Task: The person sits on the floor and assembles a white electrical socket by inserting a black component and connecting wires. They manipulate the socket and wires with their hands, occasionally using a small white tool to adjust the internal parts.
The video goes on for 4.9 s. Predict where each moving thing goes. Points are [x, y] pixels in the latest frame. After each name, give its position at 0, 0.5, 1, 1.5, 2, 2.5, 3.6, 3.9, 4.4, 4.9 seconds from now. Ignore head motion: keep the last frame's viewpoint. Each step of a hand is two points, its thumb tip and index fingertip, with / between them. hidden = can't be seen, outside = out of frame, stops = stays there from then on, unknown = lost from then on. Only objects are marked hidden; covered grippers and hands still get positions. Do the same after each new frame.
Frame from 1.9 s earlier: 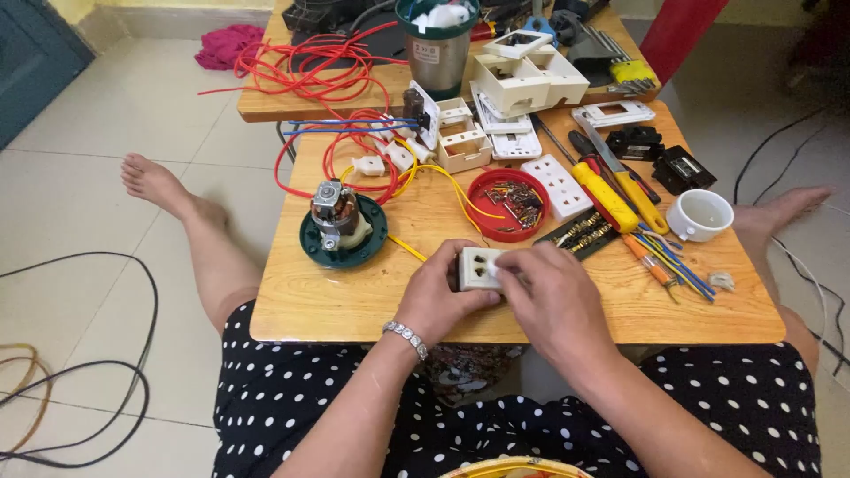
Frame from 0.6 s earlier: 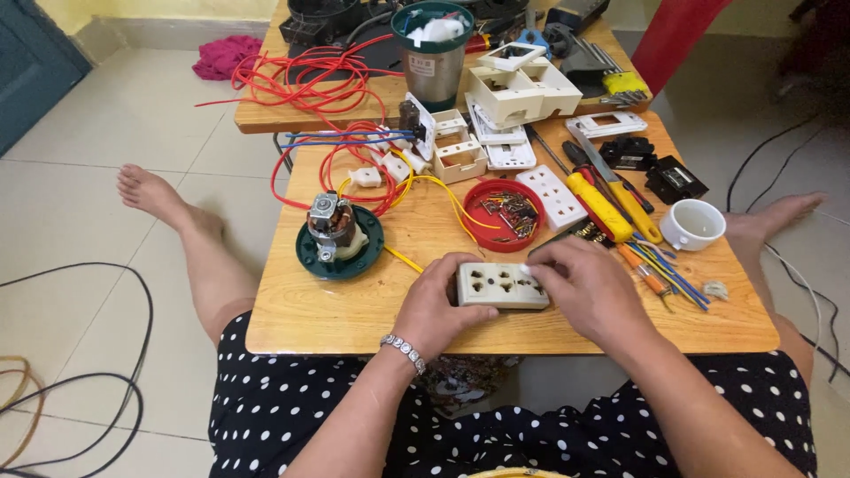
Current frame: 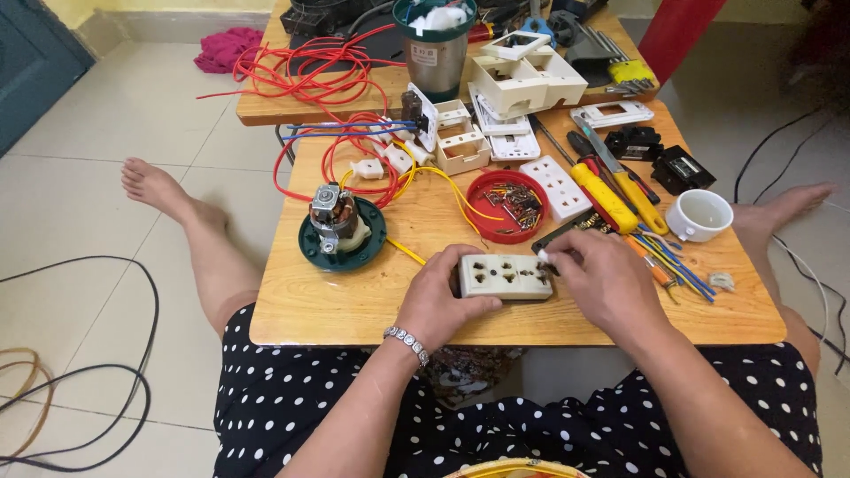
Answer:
white power socket with black base: [505, 276] [504, 277] [501, 276] [499, 270] [501, 274] [504, 275] [504, 274] [500, 270] [500, 267] [478, 272]
small white cotton wad: [543, 256] [524, 291] [515, 287] [506, 283] [534, 285] [546, 266] [548, 284] [548, 289] [519, 241] [473, 250]
right hand: [558, 262]/[551, 258] [531, 301]/[528, 296] [523, 286]/[524, 283] [515, 290]/[510, 283] [544, 293]/[540, 283] [553, 275]/[551, 269] [553, 276]/[551, 272] [551, 286]/[546, 283] [528, 246]/[524, 237] [484, 260]/[479, 251]

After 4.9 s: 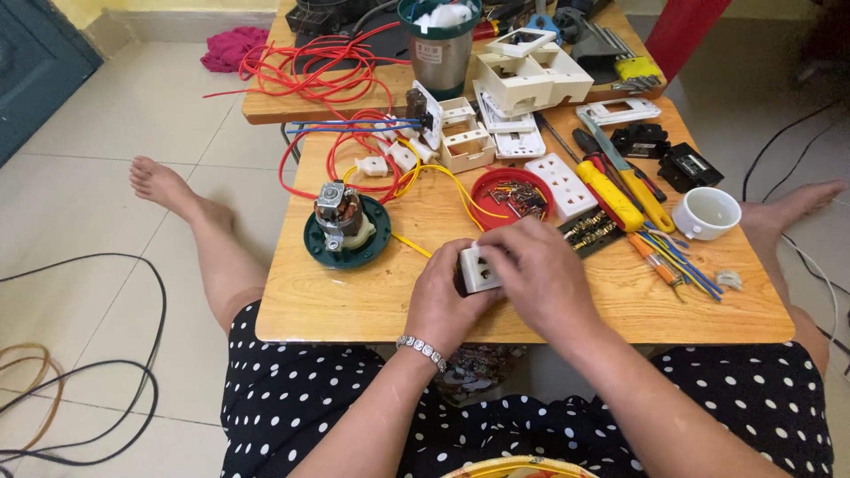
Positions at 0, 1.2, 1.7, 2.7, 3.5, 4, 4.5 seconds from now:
white power socket with black base: [481, 268] [465, 272] [491, 258] [494, 246] [489, 244] stops
small white cotton wad: [475, 246] [457, 250] [507, 270] [497, 225] [498, 249] [496, 250] [493, 242]
left hand: [502, 298]/[475, 248] [492, 288]/[474, 252] [502, 286]/[472, 244] [509, 281]/[494, 218] [504, 279]/[487, 221] stops
right hand: [487, 256]/[481, 247] [465, 252]/[467, 250] [520, 279]/[516, 269] [509, 232]/[506, 223] [507, 257]/[503, 248] [507, 259]/[498, 251] [502, 254]/[498, 245]

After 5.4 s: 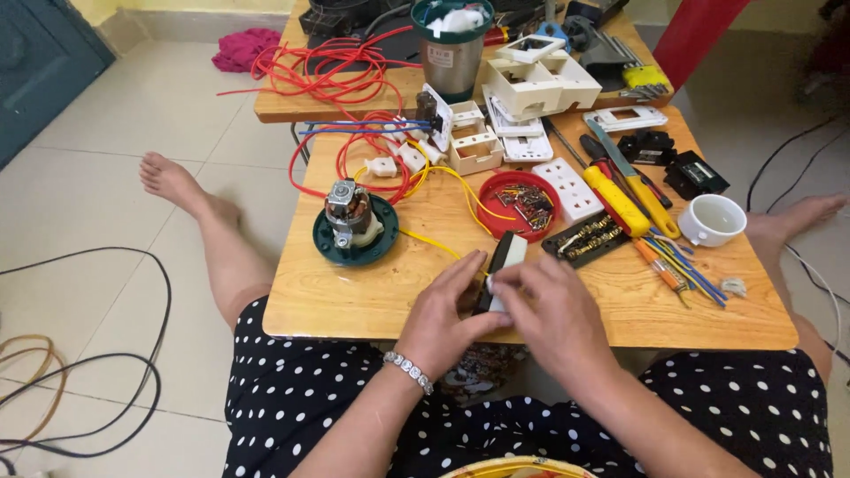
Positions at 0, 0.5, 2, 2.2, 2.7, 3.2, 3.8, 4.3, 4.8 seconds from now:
white power socket with black base: [502, 270] [505, 269] [510, 262] [512, 257] [505, 237] [494, 247] [486, 241] stops
small white cotton wad: [490, 283] [514, 231] [517, 228] [512, 235] [511, 214] hidden hidden hidden hidden
left hand: [511, 323]/[485, 250] [511, 317]/[493, 260] [529, 285]/[492, 260] [526, 276]/[496, 254] [524, 250]/[500, 229] [514, 262]/[491, 245] [501, 261]/[482, 244] stops
right hand: [500, 292]/[498, 285] [521, 240]/[520, 232] [526, 232]/[520, 227] [522, 239]/[518, 233] [523, 220]/[516, 210] [509, 222]/[509, 213] [498, 236]/[497, 229] [500, 234]/[498, 226] [504, 234]/[503, 225]

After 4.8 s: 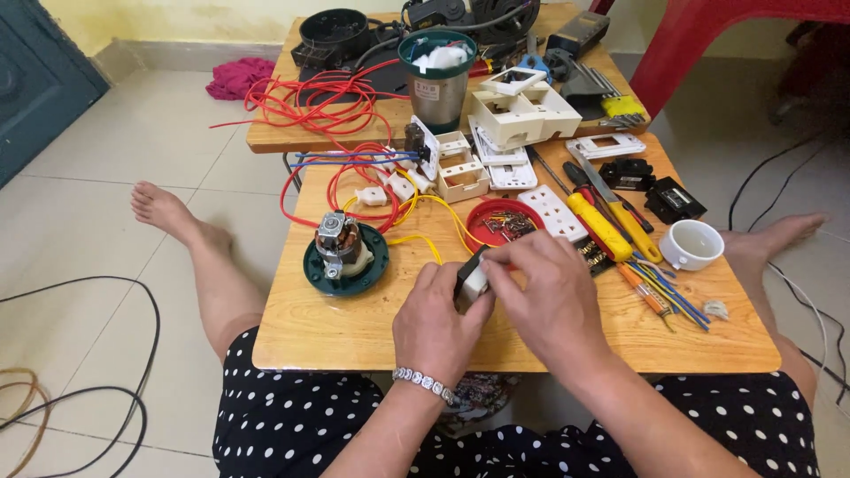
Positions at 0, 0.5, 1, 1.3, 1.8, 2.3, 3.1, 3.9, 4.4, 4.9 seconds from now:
white power socket with black base: [473, 278] [473, 280] [475, 275] [469, 284] [468, 285] [466, 287] [460, 290] [465, 285] [474, 272] [476, 272]
left hand: [487, 295]/[468, 283] [489, 295]/[467, 287] [487, 294]/[468, 281] [486, 295]/[467, 284] [490, 296]/[467, 284] [488, 301]/[467, 288] [485, 302]/[466, 292] [487, 298]/[466, 258] [484, 293]/[472, 273] [485, 293]/[472, 277]
right hand: [488, 270]/[487, 260] [483, 266]/[484, 258] [491, 253]/[491, 245] [474, 268]/[474, 260] [471, 266]/[469, 257] [469, 264]/[467, 258] [454, 275]/[455, 267] [474, 273]/[472, 264] [473, 285]/[473, 277] [470, 290]/[471, 283]

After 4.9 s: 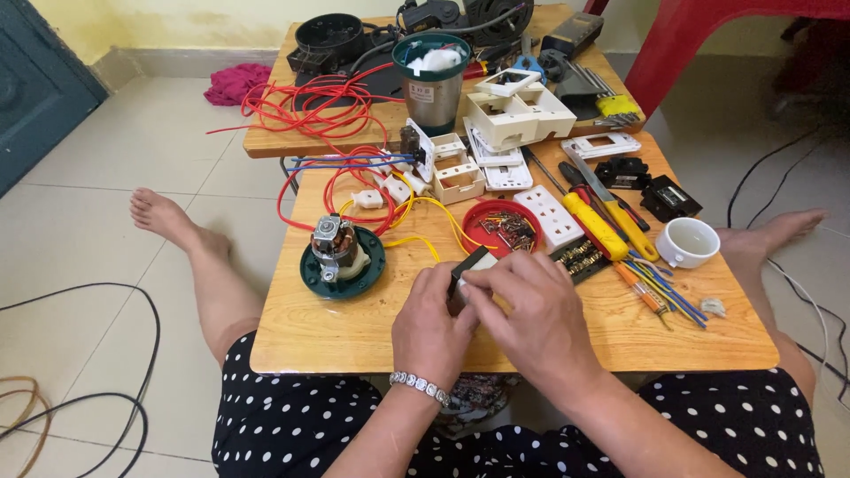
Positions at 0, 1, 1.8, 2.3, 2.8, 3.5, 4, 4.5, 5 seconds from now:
white power socket with black base: [471, 272] [473, 274] [472, 277] [474, 270] [447, 293] [448, 289] [467, 276] [460, 284] [460, 287]
small white cotton wad: hidden hidden [492, 266] [505, 255] [456, 276] [436, 302] hidden hidden hidden
left hand: [481, 292]/[468, 277] [485, 295]/[466, 280] [487, 299]/[465, 277] [496, 288]/[479, 248] [465, 308]/[440, 283] [448, 314]/[437, 295] [449, 310]/[439, 297] [455, 315]/[436, 295] [456, 316]/[436, 296]
right hand: [465, 289]/[466, 283] [476, 287]/[472, 279] [496, 270]/[492, 260] [505, 264]/[508, 244] [463, 285]/[458, 272] [444, 299]/[446, 294] [430, 303]/[431, 297] [483, 260]/[486, 257] [485, 266]/[488, 261]

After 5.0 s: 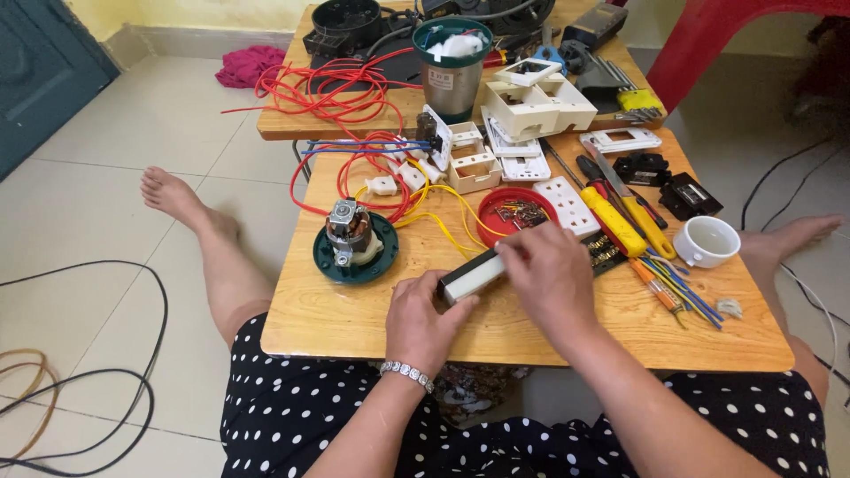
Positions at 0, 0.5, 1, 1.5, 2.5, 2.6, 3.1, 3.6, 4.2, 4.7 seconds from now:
white power socket with black base: [477, 275] [472, 275] [480, 266] [480, 271] [477, 255] [475, 255] [466, 258] [461, 264] [465, 261] [457, 270]
small white cotton wad: hidden hidden hidden [526, 236] [510, 224] [513, 221] [487, 234] [460, 248] hidden hidden
left hand: [472, 303]/[451, 283] [474, 303]/[450, 281] [465, 296]/[454, 281] [480, 301]/[454, 268] [495, 271]/[469, 244] [494, 272]/[468, 244] [490, 272]/[466, 249] [486, 274]/[466, 251] [485, 277]/[466, 253] [479, 280]/[463, 256]
right hand: [502, 255]/[506, 249] [491, 269]/[494, 265] [452, 291]/[456, 286] [529, 243]/[532, 240] [514, 230]/[513, 224] [516, 227]/[516, 221] [487, 246]/[484, 240] [466, 255]/[465, 247] [476, 236]/[477, 228] [461, 244]/[462, 239]

